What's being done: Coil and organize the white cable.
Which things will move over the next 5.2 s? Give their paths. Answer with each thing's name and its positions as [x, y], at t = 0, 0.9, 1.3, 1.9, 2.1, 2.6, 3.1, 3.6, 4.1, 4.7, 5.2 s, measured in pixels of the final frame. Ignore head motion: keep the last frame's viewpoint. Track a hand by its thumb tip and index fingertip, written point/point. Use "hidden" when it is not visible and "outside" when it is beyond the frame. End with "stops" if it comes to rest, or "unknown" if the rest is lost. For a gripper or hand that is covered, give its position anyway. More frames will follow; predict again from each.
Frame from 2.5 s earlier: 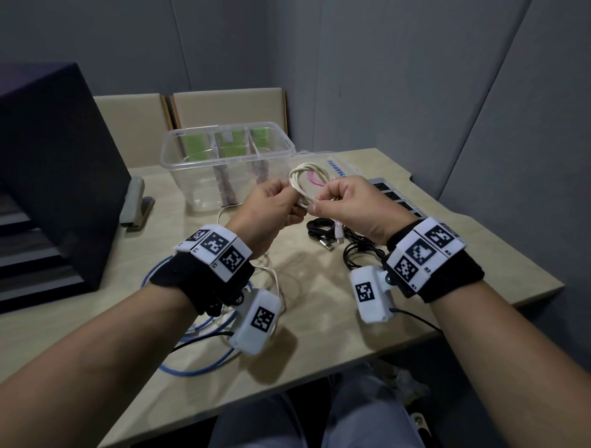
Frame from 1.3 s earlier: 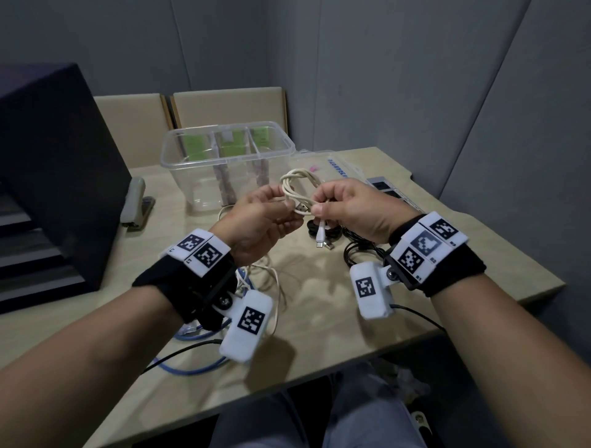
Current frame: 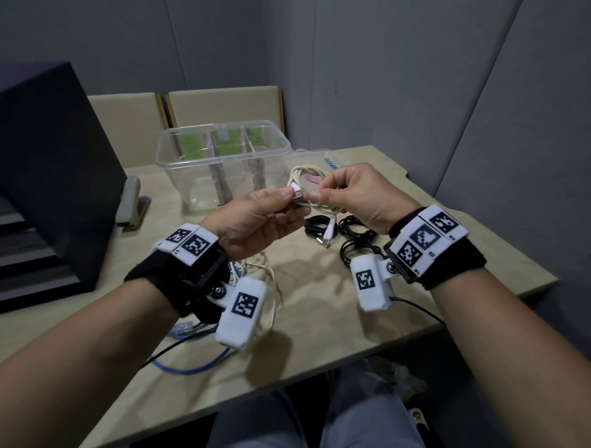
cream USB cable: [308, 185] [303, 189] [301, 192] [302, 194] [302, 204] [308, 208] [308, 195] [299, 174] [296, 174] [305, 190] [298, 212]
left hand: [294, 192]/[306, 195] [310, 193]/[314, 187] [294, 201]/[296, 194] [287, 202]/[290, 195] [290, 206]/[290, 203] [299, 210]/[307, 217] [293, 170]/[307, 191] [278, 157]/[291, 170] [273, 149]/[285, 161] [288, 174]/[296, 182] [293, 219]/[293, 205]
right hand: [306, 198]/[316, 198] [317, 193]/[324, 184] [317, 204]/[317, 179] [319, 210]/[315, 202] [326, 203]/[321, 195] [325, 195]/[334, 189] [319, 182]/[328, 177] [316, 193]/[321, 174] [305, 211]/[303, 202] [312, 197]/[312, 207] [311, 211]/[316, 211]

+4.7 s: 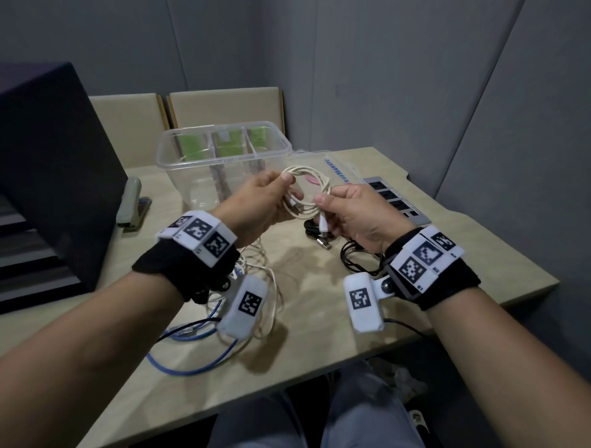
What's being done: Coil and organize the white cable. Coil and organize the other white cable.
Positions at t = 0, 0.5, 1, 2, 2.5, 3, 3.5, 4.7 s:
cream USB cable: [306, 191] [299, 213] [310, 256] [302, 268] stops
bright white USB cable: hidden hidden [255, 213] [224, 146] [195, 119] [260, 155] [258, 144] [301, 194]
left hand: [289, 175]/[297, 183] [294, 221]/[293, 206] [286, 307]/[282, 281] [187, 110]/[195, 111] [101, 85]/[108, 75] [237, 153]/[238, 153] [165, 107]/[188, 122] [290, 230]/[287, 231]
right hand: [313, 198]/[313, 208] [312, 212]/[317, 212] [317, 249]/[320, 246] [234, 200]/[236, 189] [258, 189]/[256, 201] [263, 146]/[257, 155] [286, 161]/[283, 176] [309, 147]/[299, 165]

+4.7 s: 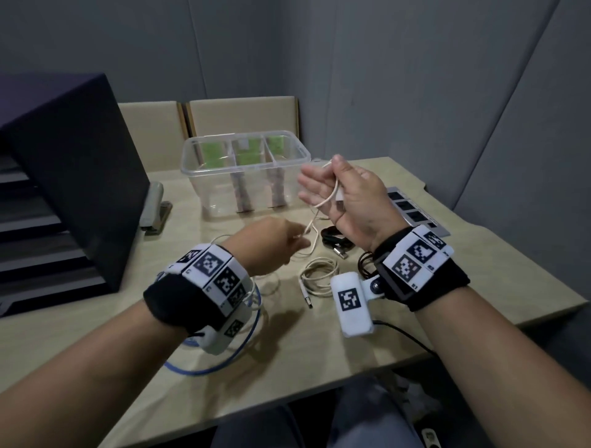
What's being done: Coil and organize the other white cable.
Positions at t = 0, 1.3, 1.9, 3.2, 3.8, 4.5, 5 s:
bright white USB cable: [321, 203] [318, 198] [310, 184] [316, 193] [322, 195] [325, 189] [318, 192]
left hand: [311, 238]/[306, 240] [290, 222]/[289, 230] [296, 192]/[301, 199] [304, 171]/[301, 199] [291, 197]/[292, 203] [288, 199]/[301, 207] [274, 205]/[281, 207]
right hand: [333, 158]/[324, 176] [324, 170]/[312, 182] [327, 150]/[331, 181] [327, 172]/[321, 192] [330, 177]/[325, 183] [334, 171]/[327, 181] [327, 177]/[321, 184]

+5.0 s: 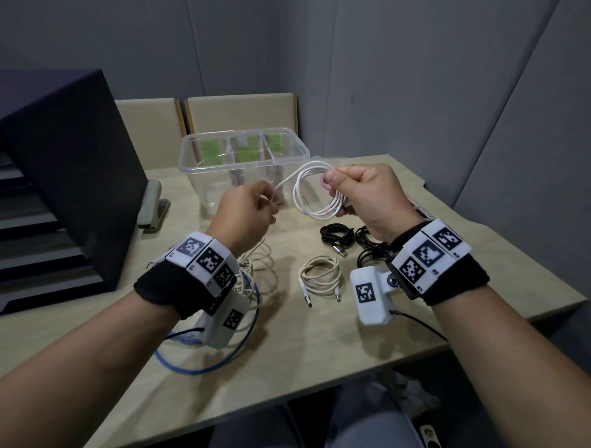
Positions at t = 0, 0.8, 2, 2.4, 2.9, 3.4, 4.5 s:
bright white USB cable: [317, 189] [310, 197] [323, 186] [321, 191] [303, 197] [308, 199] [312, 193]
left hand: [272, 203]/[279, 205] [278, 205]/[272, 204] [309, 240]/[310, 231] [276, 192]/[270, 195] [268, 186]/[263, 189] [295, 192]/[309, 192] [319, 227]/[317, 218]
right hand: [326, 174]/[320, 182] [319, 183]/[313, 184] [332, 169]/[325, 176] [330, 178]/[326, 181] [317, 195]/[310, 196] [321, 197]/[315, 199] [325, 179]/[320, 182]

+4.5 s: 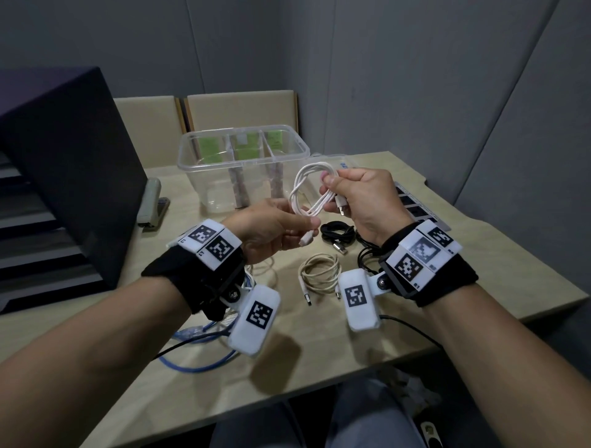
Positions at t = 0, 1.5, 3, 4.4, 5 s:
bright white USB cable: [312, 190] [301, 187] [302, 216] [308, 189] [306, 190]
left hand: [319, 225]/[317, 216] [301, 196]/[300, 192] [304, 236]/[305, 238] [301, 200]/[304, 200] [300, 212]/[296, 199]
right hand: [324, 177]/[320, 180] [315, 193]/[316, 189] [318, 206]/[325, 203] [323, 197]/[320, 200] [316, 207]/[322, 196]

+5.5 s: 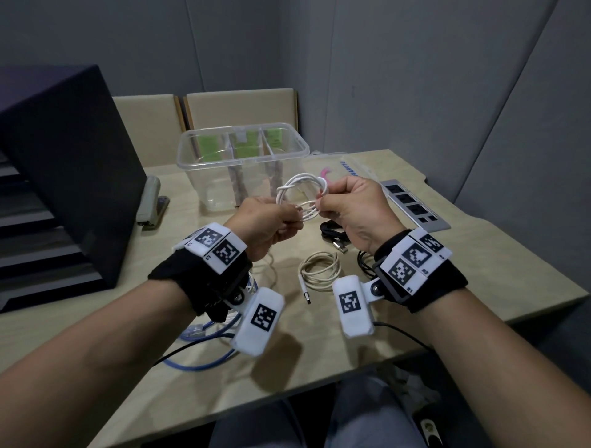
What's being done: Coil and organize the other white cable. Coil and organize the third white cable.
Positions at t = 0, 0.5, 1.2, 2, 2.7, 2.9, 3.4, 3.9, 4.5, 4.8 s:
bright white USB cable: [302, 196] [308, 191] [309, 188] [301, 204] [303, 219] [305, 220] [307, 196] [295, 232] [285, 239] [266, 246]
long off-white cable: [260, 270] [260, 270] [260, 270] [260, 270] [260, 270] [260, 270] [260, 270] [260, 270] [210, 262] [194, 262]
left hand: [301, 216]/[301, 211] [301, 209]/[294, 196] [306, 196]/[303, 191] [280, 173]/[304, 204] [295, 183]/[295, 209] [295, 184]/[297, 212] [303, 202]/[308, 196] [256, 240]/[267, 234] [225, 261]/[222, 245] [214, 249]/[211, 250]
right hand: [313, 208]/[321, 195] [319, 211]/[325, 201] [312, 215]/[314, 201] [320, 211]/[307, 203] [306, 215]/[301, 213] [311, 217]/[303, 217] [321, 197]/[322, 193] [306, 229]/[307, 219] [298, 234]/[295, 223] [284, 223]/[279, 218]

